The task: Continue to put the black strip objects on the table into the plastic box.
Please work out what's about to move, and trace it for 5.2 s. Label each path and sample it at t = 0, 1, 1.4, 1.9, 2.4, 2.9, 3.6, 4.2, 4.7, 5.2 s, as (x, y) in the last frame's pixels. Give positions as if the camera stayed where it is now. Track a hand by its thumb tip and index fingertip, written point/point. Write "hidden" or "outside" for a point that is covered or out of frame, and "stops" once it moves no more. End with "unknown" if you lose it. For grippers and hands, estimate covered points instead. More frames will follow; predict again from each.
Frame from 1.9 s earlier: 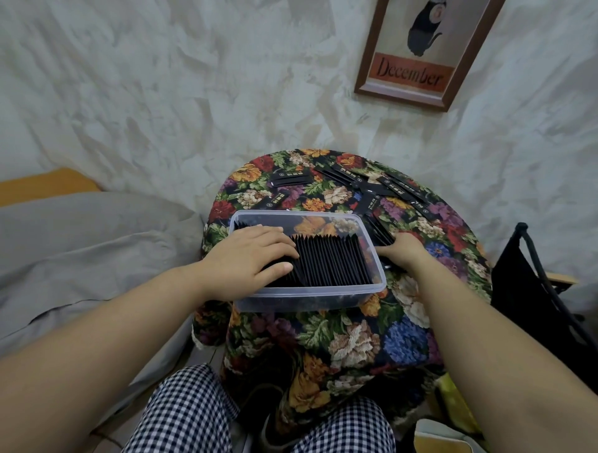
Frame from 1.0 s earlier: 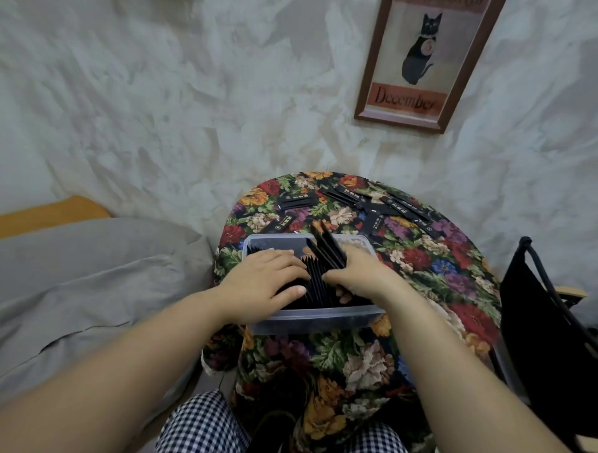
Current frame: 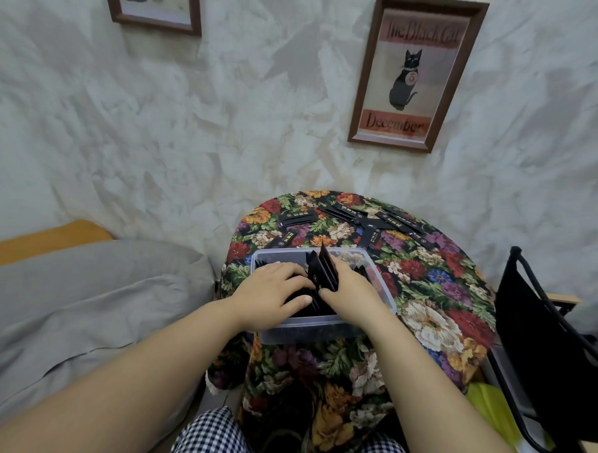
bunch of black strip packets: (323, 269) (326, 276) (321, 277) (323, 279) (321, 282) (326, 283) (320, 281) (321, 284) (323, 286) hidden
left hand: (313, 294)/(316, 283) (316, 282)/(316, 251) (314, 269)/(310, 240) (314, 271)/(313, 242) (311, 265)/(313, 246) (317, 290)/(323, 262) (311, 299)/(319, 269) (312, 283)/(317, 259) (319, 279)/(322, 255) (317, 299)/(326, 272)
right hand: (320, 287)/(320, 251) (321, 286)/(323, 256) (320, 287)/(315, 271) (318, 286)/(316, 267) (324, 273)/(314, 270) (326, 290)/(326, 275) (313, 294)/(325, 274) (317, 290)/(322, 271) (329, 291)/(326, 275) (321, 300)/(324, 280)

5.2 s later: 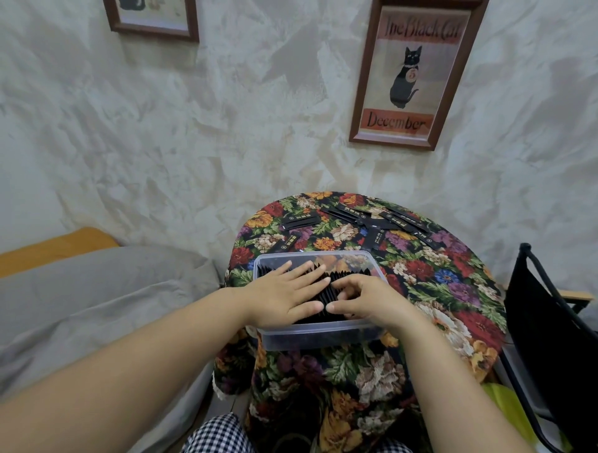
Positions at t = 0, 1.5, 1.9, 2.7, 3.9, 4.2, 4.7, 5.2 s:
clear plastic box: (320, 298) (309, 284) stops
bunch of black strip packets: (376, 232) (376, 232) (376, 232) (372, 244) (419, 290) (403, 289) (401, 283) (403, 271)
left hand: (320, 304)/(329, 276) (328, 308)/(333, 273) (323, 297)/(331, 266) stops
right hand: (324, 306)/(327, 284) (352, 303)/(351, 293) (385, 240)/(380, 234) (371, 250)/(371, 240) (417, 280)/(439, 266) (405, 302)/(417, 282) (387, 297)/(412, 276) (392, 269)/(402, 268)

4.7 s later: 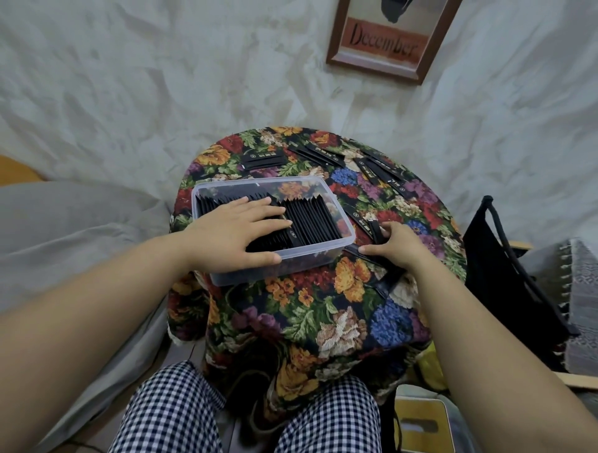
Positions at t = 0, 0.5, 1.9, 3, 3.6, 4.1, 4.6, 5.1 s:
bunch of black strip packets: (372, 235) (376, 223) (372, 230) (391, 197) (295, 199) (292, 203) (294, 200) (295, 213)
left hand: (282, 257)/(296, 215) (283, 255)/(296, 216) (284, 260)/(297, 218) (283, 260)/(296, 219) (282, 258)/(296, 216) (281, 259)/(296, 216) (283, 258)/(295, 214) (287, 239)/(291, 204)
right hand: (355, 248)/(382, 226) (363, 219)/(373, 219) (374, 246)/(386, 228) (367, 220)/(379, 219) (286, 225)/(305, 196) (302, 210)/(300, 210) (296, 211)/(297, 180) (293, 226)/(296, 198)

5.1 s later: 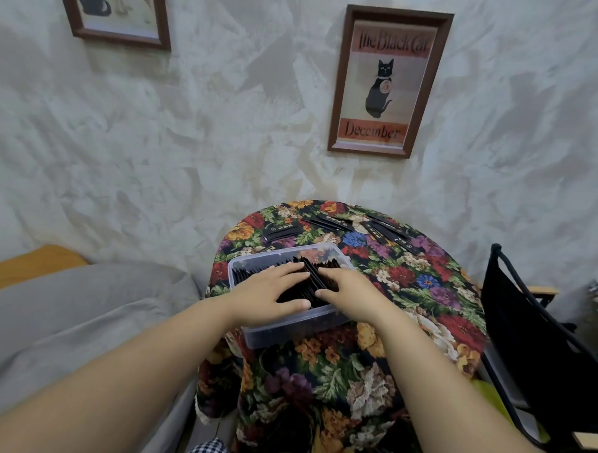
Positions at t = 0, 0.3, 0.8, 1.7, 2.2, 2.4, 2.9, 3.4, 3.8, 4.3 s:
bunch of black strip packets: (386, 233) (386, 233) (386, 233) (386, 233) (386, 233) (386, 233) (370, 223) (371, 239) (385, 283) (386, 279)
left hand: (310, 300)/(311, 270) (299, 286)/(299, 261) (309, 285)/(313, 259) (320, 291)/(326, 272) (327, 286)/(325, 285) (327, 284)/(324, 287) (320, 287)/(319, 287) (322, 286)/(319, 287) (325, 286)/(322, 288) (326, 288)/(326, 286)
right hand: (314, 289)/(315, 263) (318, 288)/(318, 267) (320, 282)/(322, 269) (321, 291)/(321, 290) (369, 244)/(365, 248) (385, 236)/(388, 233) (363, 227)/(381, 219) (367, 246)/(373, 236) (375, 299)/(383, 271) (382, 296)/(381, 277)

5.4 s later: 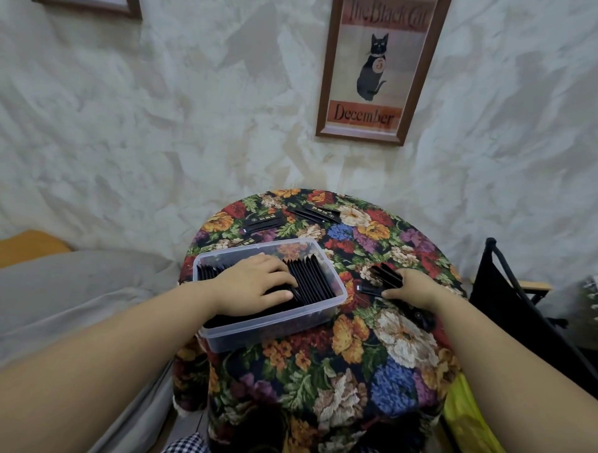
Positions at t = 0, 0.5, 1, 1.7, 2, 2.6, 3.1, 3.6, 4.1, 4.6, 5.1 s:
bunch of black strip packets: (390, 278) (396, 248) (382, 287) (363, 251) (304, 254) (293, 262) (292, 264) (291, 266) (292, 265) (296, 267) (298, 265)
left hand: (295, 293)/(302, 284) (293, 290)/(301, 281) (293, 290)/(300, 281) (294, 290)/(299, 283) (294, 290)/(299, 279) (294, 290)/(297, 280) (294, 292)/(297, 279) (294, 292)/(292, 279) (292, 292)/(296, 273) (292, 288)/(299, 257) (302, 293)/(310, 269)
right hand: (381, 295)/(390, 289) (384, 240)/(388, 233) (360, 291)/(368, 289) (345, 249)/(353, 244) (302, 268)/(308, 252) (296, 269)/(299, 247) (297, 273)/(299, 241) (292, 280)/(286, 264) (297, 275)/(295, 261) (310, 268)/(302, 260) (310, 273)/(308, 262)

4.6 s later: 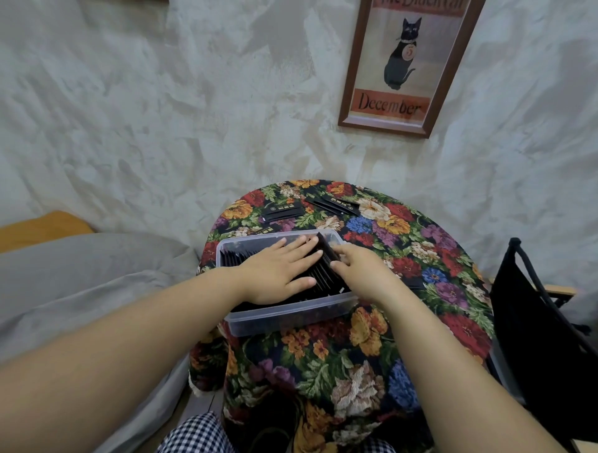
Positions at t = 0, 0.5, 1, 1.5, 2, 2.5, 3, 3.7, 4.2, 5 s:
bunch of black strip packets: (326, 256) (328, 253) (331, 251) (334, 249) (331, 265) (329, 269) hidden hidden hidden hidden
single black strip packet: (411, 282) (411, 282) (411, 282) (411, 282) (411, 282) hidden hidden (393, 286) (390, 280) hidden
left hand: (313, 278)/(320, 247) (323, 283)/(331, 260) (319, 284)/(330, 258) (325, 282)/(332, 264) (323, 282)/(331, 266) (322, 285)/(330, 258) (325, 286)/(332, 263) (315, 316)/(329, 281) (316, 316)/(328, 281) (316, 312)/(325, 278)
right hand: (331, 259)/(323, 250) (331, 264)/(329, 253) (332, 266)/(331, 255) (343, 260)/(338, 256) (330, 268)/(326, 258) (328, 272)/(328, 266) (343, 266)/(343, 255) (392, 280)/(393, 268) (394, 288)/(395, 284) (335, 207)/(346, 195)

